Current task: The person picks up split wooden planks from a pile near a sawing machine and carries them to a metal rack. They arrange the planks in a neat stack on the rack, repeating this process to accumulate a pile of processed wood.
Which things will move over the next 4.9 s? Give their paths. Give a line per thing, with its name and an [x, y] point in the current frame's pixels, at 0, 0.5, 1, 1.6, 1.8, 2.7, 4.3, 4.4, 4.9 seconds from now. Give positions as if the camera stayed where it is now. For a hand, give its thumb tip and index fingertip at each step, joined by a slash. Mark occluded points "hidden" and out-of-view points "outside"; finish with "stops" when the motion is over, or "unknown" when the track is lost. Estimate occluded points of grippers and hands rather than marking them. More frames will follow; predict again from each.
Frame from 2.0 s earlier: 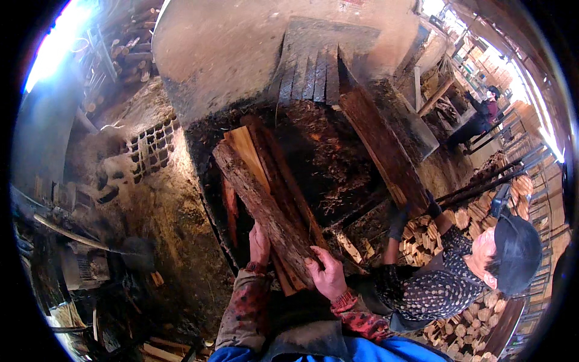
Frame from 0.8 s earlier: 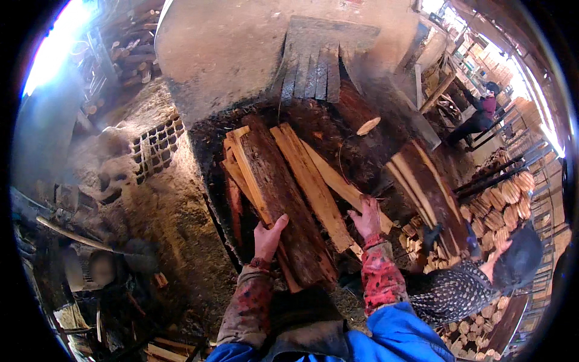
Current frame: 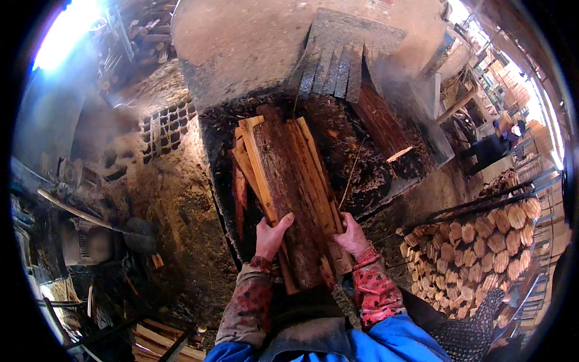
rough brown bark slab: [288, 197] [287, 198] [283, 202] [282, 202] [283, 201] [283, 197] [279, 203] stops
wide pale split plank: [315, 195] [328, 178] [299, 186] [303, 181] [301, 182] [303, 181] [299, 189] [303, 192] [303, 192]
narrow pale split plank: [322, 181] [347, 171] hidden hidden hidden hidden hidden hidden hidden
right hand: [329, 233]/[338, 213] [348, 224]/[358, 205] [326, 231]/[328, 212] [323, 236]/[325, 220] [318, 241]/[323, 224] [317, 238]/[323, 223] [336, 238]/[344, 221] [355, 207]/[359, 200] [398, 145]/[406, 140]

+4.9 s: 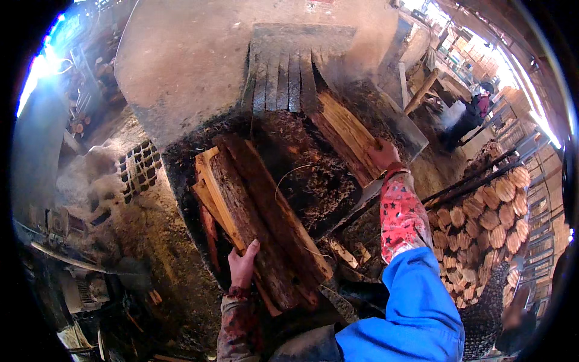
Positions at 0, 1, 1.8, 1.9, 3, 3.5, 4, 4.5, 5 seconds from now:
slab with patchy peeled bark: [351, 131] [306, 209] [259, 229] stops
thin pale wood strip: hidden hidden hidden [291, 171] [280, 199] [277, 192] [278, 201] stops
wide reddish bark slab: hidden hidden hidden hidden [339, 120] [339, 120] [346, 127] [352, 128] [314, 203]
right hand: [367, 147]/[376, 139] [336, 272]/[343, 259] [288, 287]/[296, 264] [289, 286]/[296, 265] [300, 268]/[308, 245] [308, 262]/[310, 240] [366, 145]/[375, 136] [371, 159]/[381, 149] [342, 264]/[348, 256]

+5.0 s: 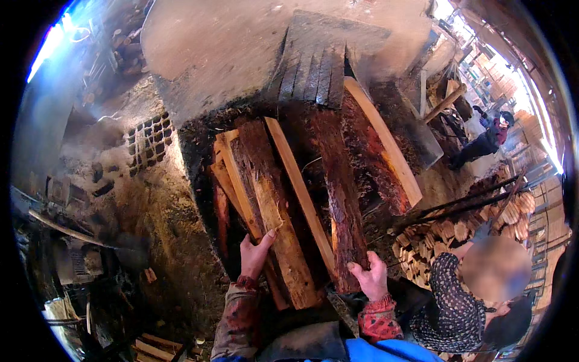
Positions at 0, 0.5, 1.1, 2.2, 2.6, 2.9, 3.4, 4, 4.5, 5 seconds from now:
wide reddish bark slab: [342, 199] [273, 212] [273, 216] [273, 215] [271, 216] [275, 214] [274, 213] [269, 215] [274, 215] [275, 217]
thin brown wood strip: hidden hidden [312, 171] [308, 188] [307, 184] [314, 192] [312, 188] [314, 195] [314, 195] hidden
flat orange-tan plank: hidden hidden hidden hidden [327, 172] [316, 159] [301, 179] [302, 191] stops
dark bark slab: hidden hidden hidden hidden [373, 125] [373, 125] [373, 125] [375, 130] [379, 133] [330, 189]
left hand: [271, 231]/[267, 229] [262, 228]/[263, 229] [272, 230]/[264, 227] [270, 231]/[264, 227] [269, 232]/[262, 228] [271, 231]/[263, 228] [268, 233]/[261, 231] [261, 237]/[251, 236] [263, 235]/[257, 233] [267, 233]/[263, 230]
right hand: [352, 262]/[357, 254] [304, 282]/[314, 269] [331, 246]/[340, 235] [332, 253]/[338, 238] [335, 238]/[339, 225] [346, 206]/[350, 190] [323, 247]/[327, 229] [382, 147]/[391, 146] [386, 166]/[397, 162] [342, 230]/[345, 222]

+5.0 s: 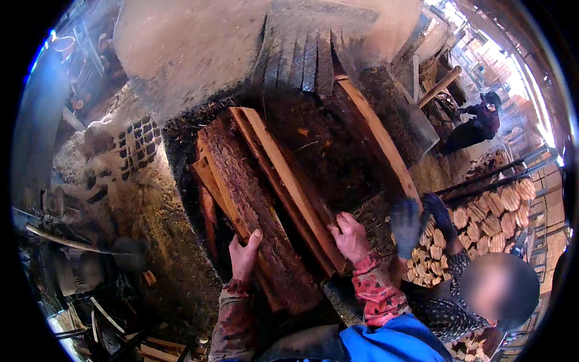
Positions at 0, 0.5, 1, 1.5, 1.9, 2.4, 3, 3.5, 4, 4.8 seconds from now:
bundle of bark-edged planks: [258, 215] [258, 220] [264, 237] [269, 234] [260, 258] [245, 269] [249, 344] outside outside outside
thin pale wood strip: [282, 192] [289, 198] [285, 231] [287, 227] [271, 248] [246, 258] [241, 338] outside outside outside
wide reddish bark slab: [261, 215] [256, 218] [261, 240] [265, 237] [249, 264] [241, 280] [250, 351] outside outside outside
flat orange-tan plank: [291, 186] [302, 188] [305, 219] [302, 214] [282, 232] [261, 231] [242, 310] [248, 343] [233, 356] outside
dark bark slab: [312, 186] [299, 208] [265, 282] [287, 266] [277, 297] [237, 321] outside outside outside hidden
left hand: [256, 231]/[253, 227] [262, 231]/[256, 225] [263, 270]/[255, 257] [261, 272]/[253, 260] [253, 291]/[249, 282] [249, 303]/[249, 291] outside/[257, 352] outside outside outside
right hand: [334, 224]/[338, 215] [322, 212]/[322, 202] [331, 261]/[331, 246] [315, 233]/[316, 226] [297, 260]/[296, 244] [281, 253]/[274, 245] [247, 323]/[249, 317] [247, 359]/[250, 352] outside/[246, 361] outside

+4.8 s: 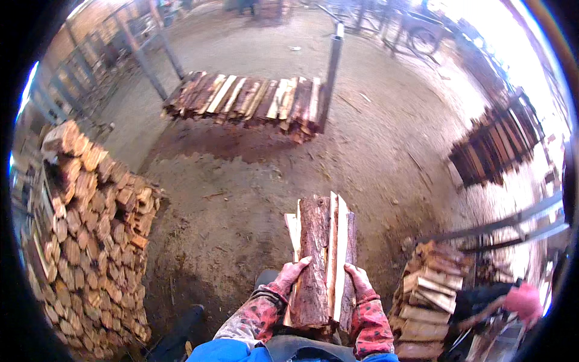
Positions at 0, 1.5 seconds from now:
bundle of bark-edged planks: [321, 262] [227, 86]
thin pale wood strip: [332, 255] [234, 79]
wide reddish bark slab: [313, 262] [223, 87]
flat orange-tan plank: [341, 258] [241, 78]
dark bark slab: [350, 264] [248, 76]
left hand: [307, 258]/[306, 267] [217, 76]/[221, 88]
right hand: [343, 266]/[339, 268] [247, 81]/[248, 90]

